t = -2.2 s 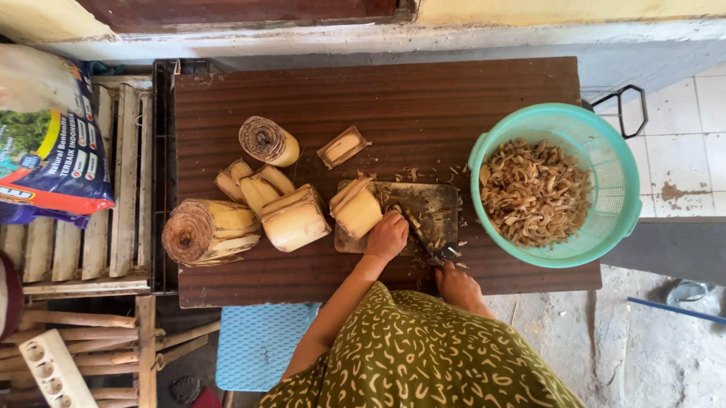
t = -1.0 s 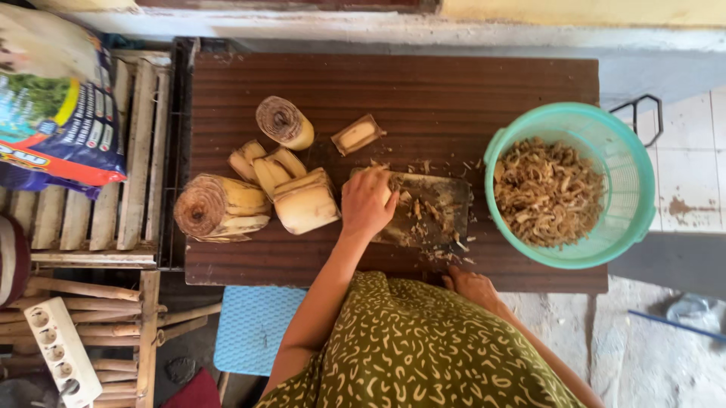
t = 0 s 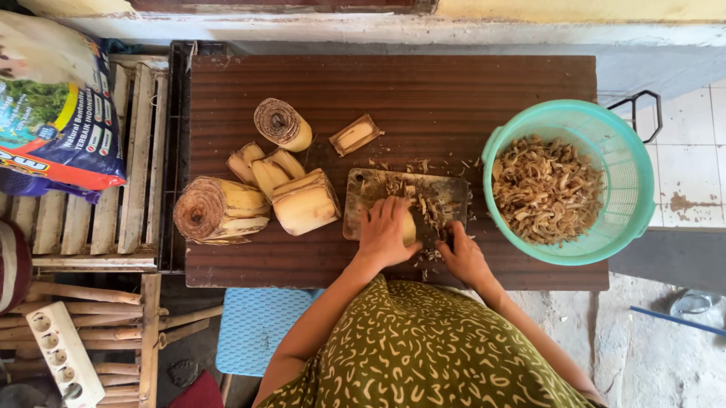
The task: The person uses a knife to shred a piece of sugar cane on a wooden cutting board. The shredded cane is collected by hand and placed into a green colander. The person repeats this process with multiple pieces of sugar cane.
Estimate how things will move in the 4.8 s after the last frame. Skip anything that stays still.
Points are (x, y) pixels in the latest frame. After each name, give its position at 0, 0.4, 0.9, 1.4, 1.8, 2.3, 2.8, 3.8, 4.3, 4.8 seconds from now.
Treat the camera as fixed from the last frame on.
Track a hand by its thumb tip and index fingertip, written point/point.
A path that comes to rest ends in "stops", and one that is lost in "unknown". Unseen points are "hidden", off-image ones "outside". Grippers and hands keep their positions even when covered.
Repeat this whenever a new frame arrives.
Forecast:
dark-bladed knife: (436, 222) (415, 207) (415, 200) (406, 204) (410, 203) (409, 203) (414, 197) (417, 181) (438, 204) (417, 225)
peeled outer cane layer: hidden hidden hidden hidden (371, 212) (361, 152) (350, 142) stops
thin cane strip: hidden hidden hidden hidden hidden hidden hidden (367, 193) (322, 119) (322, 119)
left hand: (415, 244)/(400, 197) (399, 202)/(396, 202) (388, 193)/(385, 192) (382, 225)/(374, 214) (377, 206)/(371, 206) (350, 158)/(353, 155) (405, 242)/(390, 194) (371, 189)/(373, 189) (392, 204)/(380, 167) (400, 255)/(388, 197)
right hand: (439, 243)/(449, 228) (410, 239)/(426, 222) (401, 233)/(412, 230) (395, 238)/(407, 236) (396, 239)/(407, 224) (396, 241)/(402, 225) (405, 225)/(411, 215) (409, 208)/(409, 203) (442, 232)/(445, 225) (430, 256)/(438, 256)

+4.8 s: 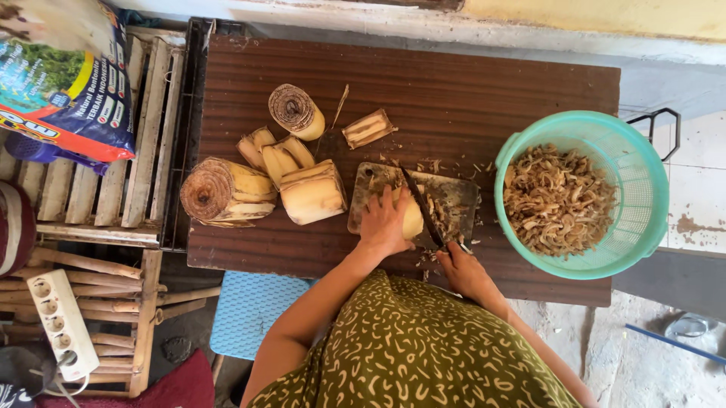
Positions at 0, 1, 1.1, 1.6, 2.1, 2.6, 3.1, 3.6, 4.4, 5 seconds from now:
dark-bladed knife: (429, 220) (438, 208) (441, 209) (428, 221) (428, 227) (421, 221) (422, 217) (421, 219) (419, 216) (415, 216)
left hand: (409, 248)/(402, 189) (404, 237)/(386, 187) (396, 241)/(385, 193) (397, 238)/(397, 185) (413, 238)/(393, 188) (411, 239)/(391, 190) (411, 242)/(395, 190) (411, 240)/(394, 188) (408, 235)/(392, 186) (406, 236)/(391, 190)
right hand: (440, 252)/(448, 252) (441, 237)/(442, 241) (447, 237)/(450, 241) (436, 250)/(444, 247) (438, 260)/(450, 260) (430, 248)/(442, 248) (424, 239)/(437, 238) (426, 246)/(438, 247) (422, 241)/(433, 239) (420, 241)/(431, 238)

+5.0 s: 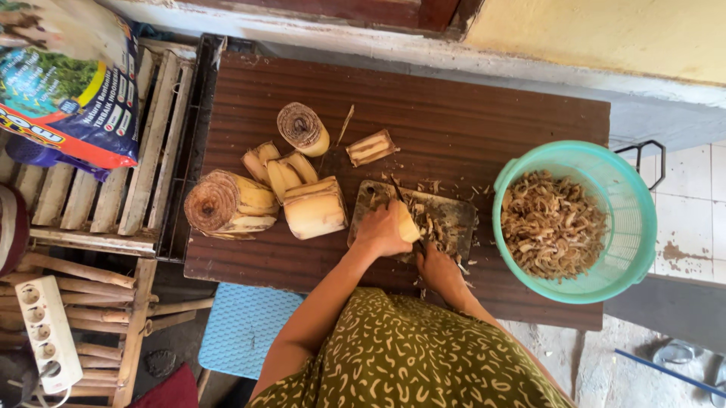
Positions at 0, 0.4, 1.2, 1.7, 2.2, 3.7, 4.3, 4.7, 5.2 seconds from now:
dark-bladed knife: (415, 230) (422, 246) (422, 244) (438, 248) (422, 243) (433, 222) (425, 240) (416, 223) (415, 223)
right hand: (420, 254)/(431, 252) (429, 274)/(441, 273) (424, 264)/(436, 262) (449, 282)/(455, 282) (430, 275)/(440, 275) (439, 249)/(444, 247) (435, 270)/(442, 271) (423, 251)/(431, 253) (422, 253)/(432, 256)

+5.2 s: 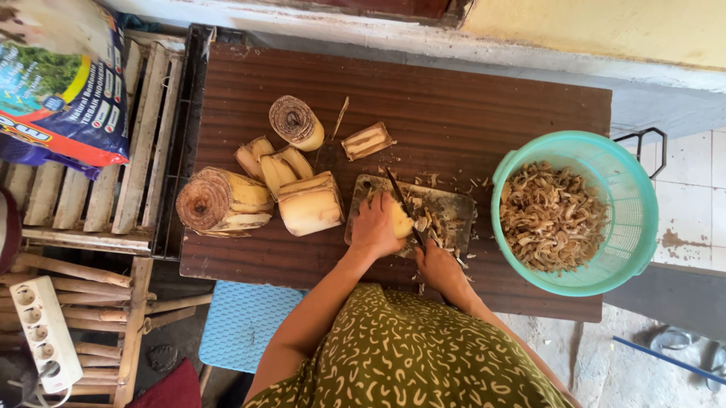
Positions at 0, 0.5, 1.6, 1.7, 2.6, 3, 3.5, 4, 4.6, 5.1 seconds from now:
dark-bladed knife: (411, 219) (416, 233) (409, 218) (412, 230) (411, 227) (406, 221) (411, 227) (413, 225) (420, 231) (410, 229)
right hand: (418, 248)/(428, 251) (423, 257)/(434, 259) (417, 247)/(429, 246) (421, 255)/(433, 256) (419, 252)/(431, 253) (413, 242)/(423, 242) (416, 251)/(428, 253) (418, 242)/(420, 246) (433, 260)/(442, 259) (411, 249)/(423, 248)

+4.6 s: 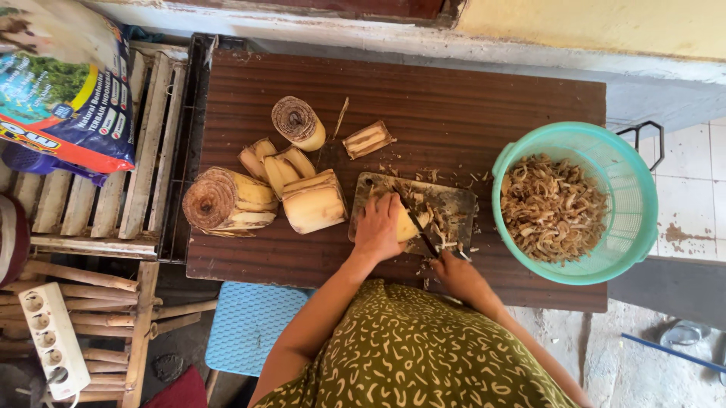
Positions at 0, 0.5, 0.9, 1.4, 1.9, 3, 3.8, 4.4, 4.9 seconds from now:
pale yellow cane chunk: (398, 222) (400, 226) (398, 222) (398, 220) (400, 218) (397, 219) (390, 209) (403, 224) (400, 213)
left hand: (404, 244)/(395, 193) (405, 247)/(393, 196) (405, 240)/(389, 192) (405, 241)/(391, 192) (406, 240)/(390, 191) (402, 240)/(390, 189) (398, 231)/(379, 181) (411, 248)/(404, 207) (404, 234)/(393, 189)
right hand: (436, 261)/(444, 260) (414, 250)/(426, 250) (415, 254)/(427, 253) (412, 240)/(422, 239) (424, 257)/(438, 258) (419, 256)/(428, 258) (437, 266)/(448, 264) (424, 250)/(432, 253) (431, 256)/(442, 256)

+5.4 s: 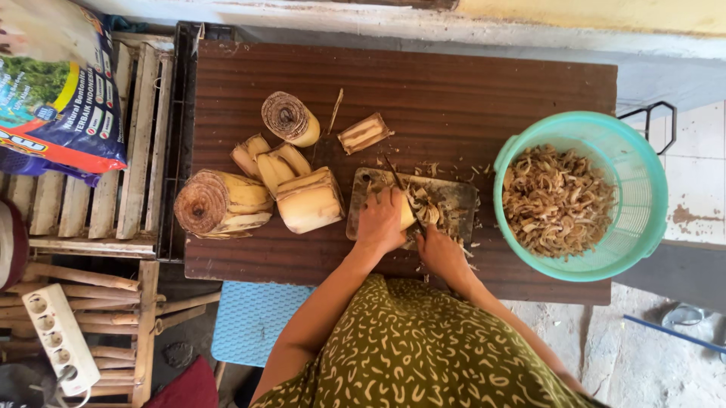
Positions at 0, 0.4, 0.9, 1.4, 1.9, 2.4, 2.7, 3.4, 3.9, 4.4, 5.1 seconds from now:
dark-bladed knife: (411, 211) (419, 224) (409, 210) (404, 209) (426, 243) (426, 231) (420, 229) (408, 214) (408, 202) (404, 212) (406, 213)
left hand: (401, 230)/(394, 187) (401, 234)/(388, 190) (399, 232)/(391, 192) (398, 231)/(389, 191) (399, 226)/(377, 182) (401, 229)/(380, 185) (402, 234)/(388, 188) (398, 232)/(387, 189) (402, 234)/(388, 192) (400, 237)/(390, 195) (399, 234)/(395, 193)
right hand: (420, 237)/(432, 237) (429, 257)/(441, 256) (418, 237)/(428, 233) (411, 234)/(421, 229) (440, 267)/(452, 265) (440, 263)/(450, 264) (430, 259)/(441, 262) (416, 238)/(429, 236) (418, 232)/(425, 233) (412, 239)/(424, 236) (410, 242)/(422, 240)

